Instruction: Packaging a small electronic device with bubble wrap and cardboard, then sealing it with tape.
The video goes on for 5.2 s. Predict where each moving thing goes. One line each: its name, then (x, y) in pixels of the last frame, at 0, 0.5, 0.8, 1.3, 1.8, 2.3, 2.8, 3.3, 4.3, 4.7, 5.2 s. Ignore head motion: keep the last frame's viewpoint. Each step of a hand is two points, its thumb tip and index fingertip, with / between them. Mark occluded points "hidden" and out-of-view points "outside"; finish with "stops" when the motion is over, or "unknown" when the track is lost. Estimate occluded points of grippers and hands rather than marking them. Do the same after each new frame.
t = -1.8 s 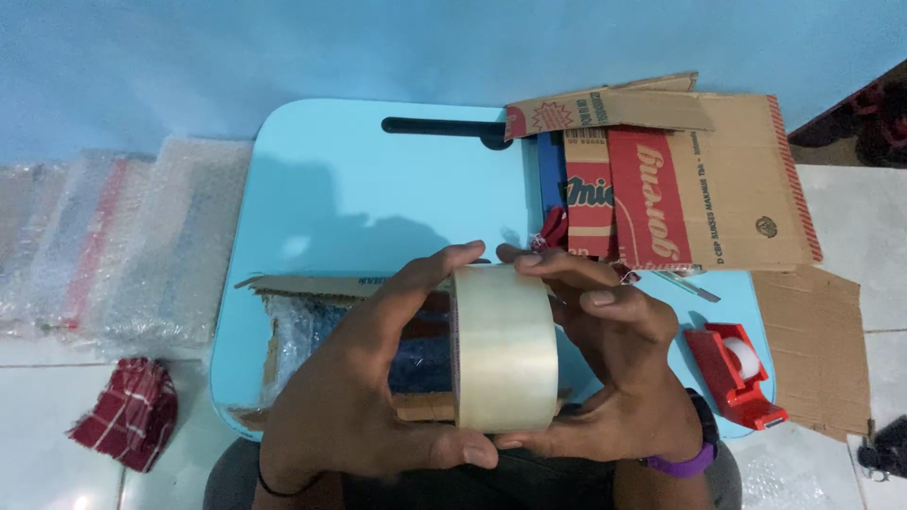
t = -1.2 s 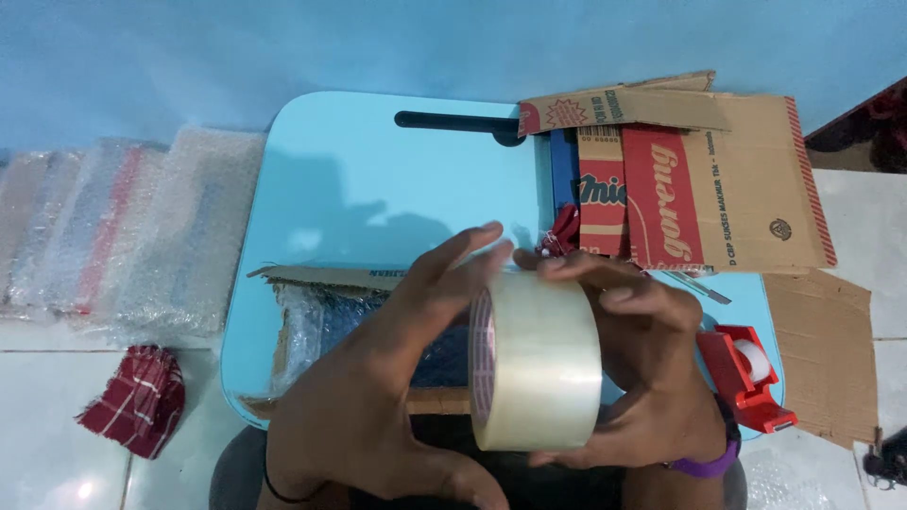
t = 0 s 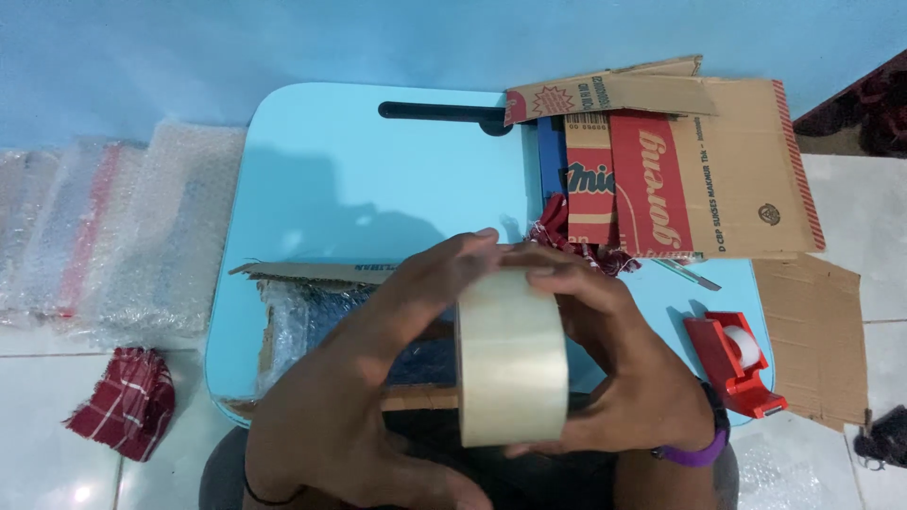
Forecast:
wide roll of clear packing tape: (512, 356) (512, 344) (519, 345) (508, 355) (511, 346) (523, 346) (525, 338) (527, 358) (524, 364) (533, 362) (520, 374)
left hand: (491, 251)/(499, 231) (492, 448)/(493, 268) (499, 439)/(503, 290) (476, 468)/(471, 258) (487, 452)/(475, 279) (483, 460)/(467, 236) (509, 421)/(512, 287) (485, 481)/(489, 255) (491, 483)/(494, 261) (503, 465)/(503, 282) (489, 487)/(487, 290)
right hand: (521, 458)/(537, 281) (528, 466)/(540, 229) (524, 447)/(539, 271) (515, 433)/(543, 296) (520, 434)/(544, 275) (521, 435)/(541, 319) (553, 462)/(530, 222) (515, 489)/(547, 301) outside/(547, 312) (545, 481)/(565, 284) (528, 497)/(562, 320)

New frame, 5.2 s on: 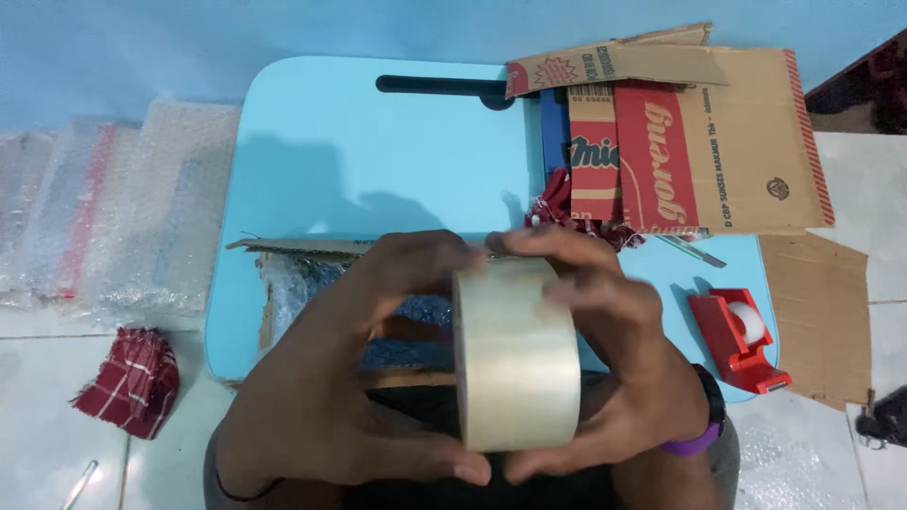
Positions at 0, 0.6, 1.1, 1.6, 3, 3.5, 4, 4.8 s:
wide roll of clear packing tape: (516, 353) (526, 332) (510, 336) (526, 336) (523, 343) (515, 328) (467, 338) (494, 326)
left hand: (484, 466)/(481, 266) (480, 477)/(503, 274) (494, 450)/(492, 272) (483, 477)/(468, 228) (492, 454)/(484, 246) (489, 410)/(476, 229) (463, 416)/(453, 223) (475, 438)/(448, 197)
right hand: (524, 476)/(559, 297) (540, 450)/(537, 238) (552, 473)/(543, 221) (533, 455)/(554, 272) (592, 439)/(536, 247) (573, 351)/(520, 244) (482, 431)/(504, 302) (500, 428)/(518, 286)

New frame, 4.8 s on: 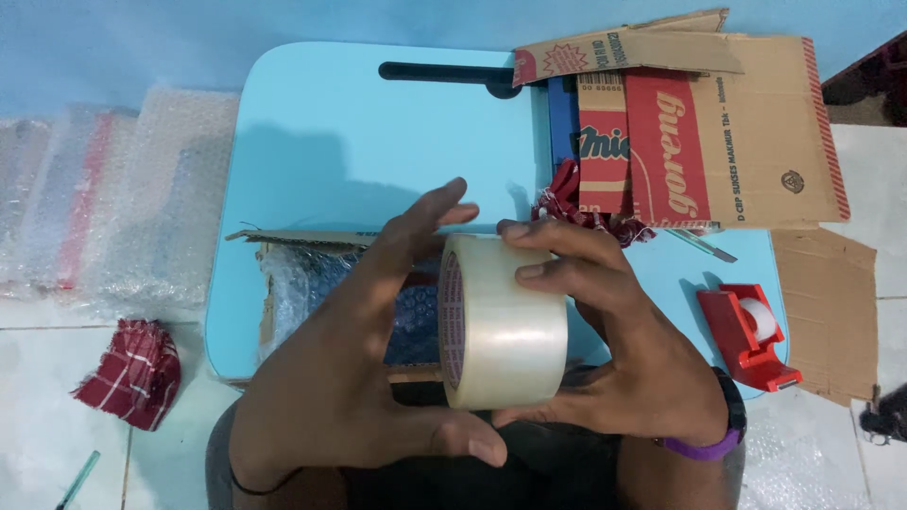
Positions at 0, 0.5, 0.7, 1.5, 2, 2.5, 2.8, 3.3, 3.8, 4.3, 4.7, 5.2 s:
wide roll of clear packing tape: (503, 322) (502, 317) (505, 319) (492, 298) (526, 362) (561, 375) (560, 374) (558, 371) (562, 373) (563, 381) (562, 384) (547, 385)
left hand: (486, 439)/(457, 187) (491, 426)/(478, 225) (491, 427)/(473, 226) (495, 452)/(444, 226) (516, 457)/(498, 340) (575, 484)/(520, 402) (582, 473)/(518, 404) (573, 464)/(531, 402) (579, 482)/(547, 397) (578, 478)/(529, 411) (576, 472)/(529, 416) (525, 436)/(459, 414)
right hand: (508, 426)/(529, 281) (526, 436)/(541, 255) (528, 444)/(535, 257) (556, 369)/(533, 319) (612, 363)/(526, 334) (628, 336)/(628, 296) (623, 340)/(637, 295) (614, 337)/(622, 306) (613, 335)/(627, 303) (620, 359)/(637, 325) (614, 364)/(634, 335) (572, 386)/(600, 353)

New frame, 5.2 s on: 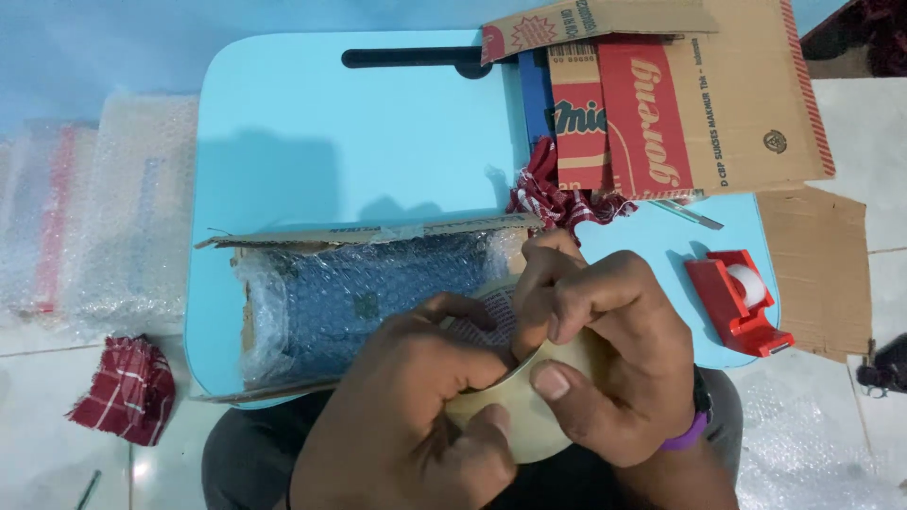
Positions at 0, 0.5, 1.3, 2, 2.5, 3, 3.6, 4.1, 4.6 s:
wide roll of clear packing tape: (519, 374) (522, 370) (534, 375) (493, 378) (487, 382) (482, 379) (481, 368) (482, 364) (476, 369)
left hand: (501, 427)/(433, 411) (510, 426)/(451, 424) (501, 421)/(470, 427) (447, 391)/(487, 378) (446, 388)/(500, 381) (458, 406)/(496, 379) (464, 419)/(448, 405) (466, 419)/(467, 387) (449, 402)/(446, 390)
right hand: (542, 374)/(569, 337) (548, 363)/(583, 320) (562, 340)/(595, 292) (570, 342)/(581, 300) (559, 362)/(551, 324) (555, 384)/(518, 344) (544, 398)/(501, 394) (538, 405)/(516, 382) (541, 399)/(503, 396)

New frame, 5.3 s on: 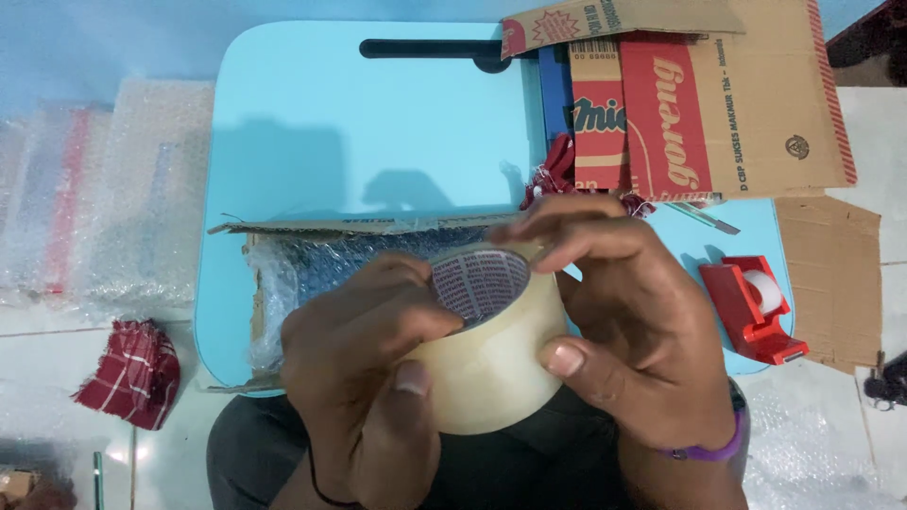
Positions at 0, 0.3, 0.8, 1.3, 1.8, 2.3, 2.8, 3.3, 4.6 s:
wide roll of clear packing tape: (489, 339) (498, 326) (520, 322) (549, 309) (556, 228) (541, 234) (523, 238) (514, 237) (475, 233)
left hand: (418, 363)/(460, 337) (437, 362)/(474, 310) (472, 368)/(496, 352) (545, 400)/(535, 349) (533, 340)/(533, 279) (534, 349)/(527, 308) (522, 343)/(512, 310) (525, 344)/(493, 314) (455, 297)/(464, 319)
right hand: (556, 342)/(547, 266) (571, 316)/(553, 245) (599, 308)/(593, 245) (641, 299)/(652, 253) (613, 326)/(593, 268) (594, 319)/(584, 284) (570, 322)/(551, 240) (563, 323)/(539, 242) (505, 329)/(499, 261)

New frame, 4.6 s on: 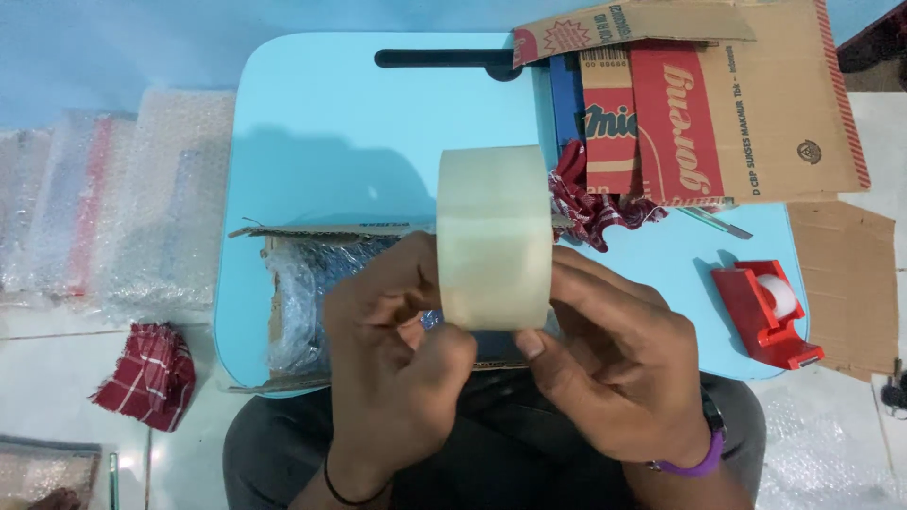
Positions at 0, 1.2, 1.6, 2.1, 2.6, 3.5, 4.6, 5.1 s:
wide roll of clear packing tape: (493, 238) (492, 249) (492, 236) (509, 299) (527, 477) outside outside outside
left hand: (475, 300)/(485, 322) (461, 283)/(470, 281) (444, 281)/(479, 256) (371, 321)/(364, 275) (515, 448)/(431, 471) outside unknown
right hand: (521, 332)/(515, 265) (541, 305)/(529, 237) (522, 337)/(534, 221) (604, 289)/(539, 255) (554, 493)/(492, 436) outside/(609, 476) outside outside/(799, 508)

